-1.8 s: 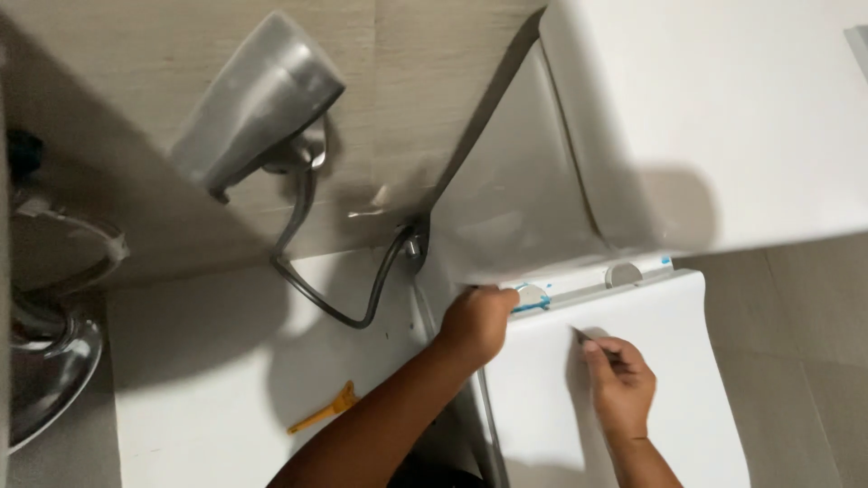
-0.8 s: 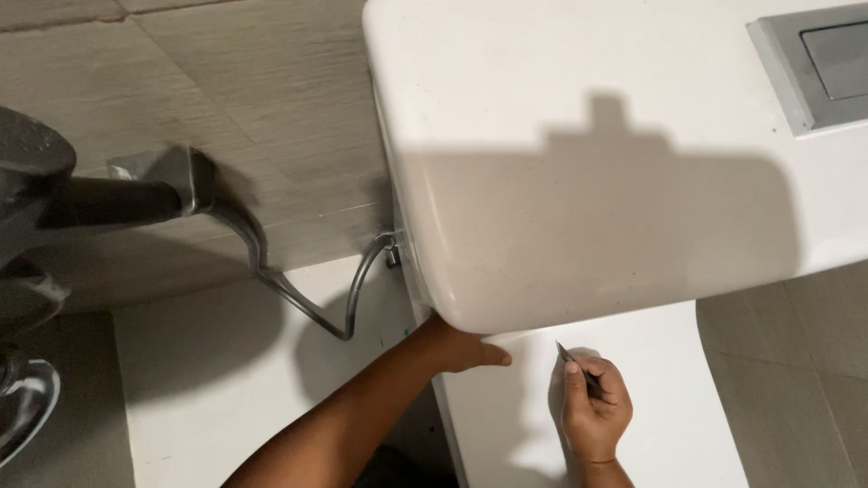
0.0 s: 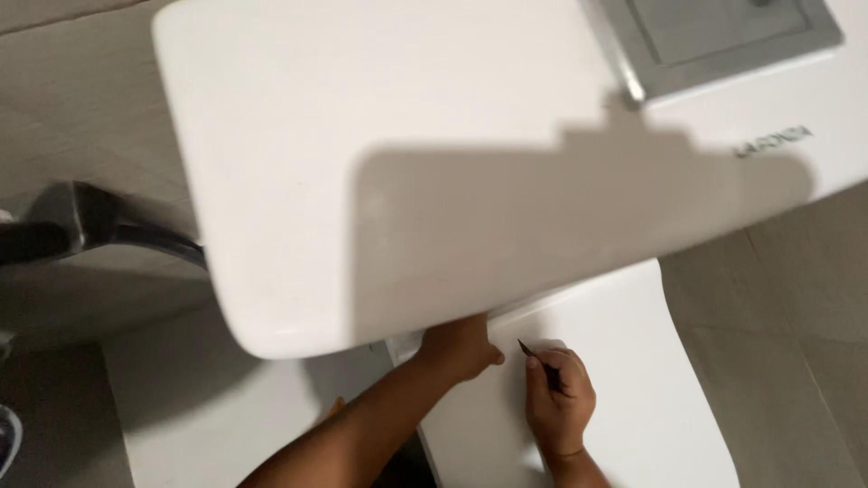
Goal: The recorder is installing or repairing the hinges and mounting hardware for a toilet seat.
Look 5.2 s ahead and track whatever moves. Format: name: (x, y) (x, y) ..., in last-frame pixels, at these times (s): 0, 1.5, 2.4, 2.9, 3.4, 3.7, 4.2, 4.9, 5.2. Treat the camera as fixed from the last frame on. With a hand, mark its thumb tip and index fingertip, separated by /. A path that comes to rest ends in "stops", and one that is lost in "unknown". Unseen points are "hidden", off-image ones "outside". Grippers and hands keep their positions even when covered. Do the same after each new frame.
small dark metal blade: (534, 358) (547, 345) (553, 340) (521, 293) (526, 285) (515, 284) (510, 279) stops
left hand: (504, 364)/(483, 316) (476, 367)/(456, 322) (481, 354)/(447, 294) (484, 361)/(451, 289) (483, 350)/(444, 300) (482, 349)/(446, 303) stops
right hand: (533, 357)/(536, 358) (545, 349)/(546, 349) (551, 343)/(553, 340) (516, 294)/(516, 284) (522, 291)/(518, 274) (513, 285)/(510, 281) (507, 278)/(502, 279) stops

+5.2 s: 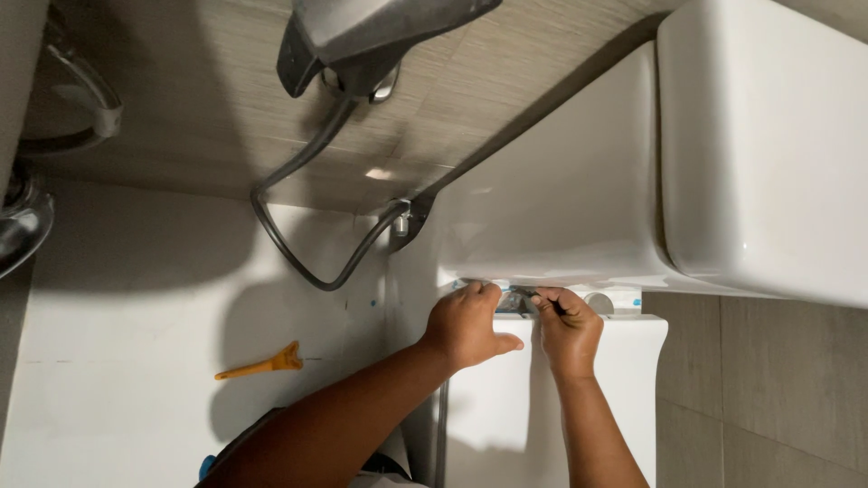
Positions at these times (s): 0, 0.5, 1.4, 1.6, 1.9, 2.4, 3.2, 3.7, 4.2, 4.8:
small dark metal blade: (544, 298) (539, 298) (535, 297) (536, 298) (530, 295) (532, 295) (531, 298) (528, 299) (525, 295) (546, 298)

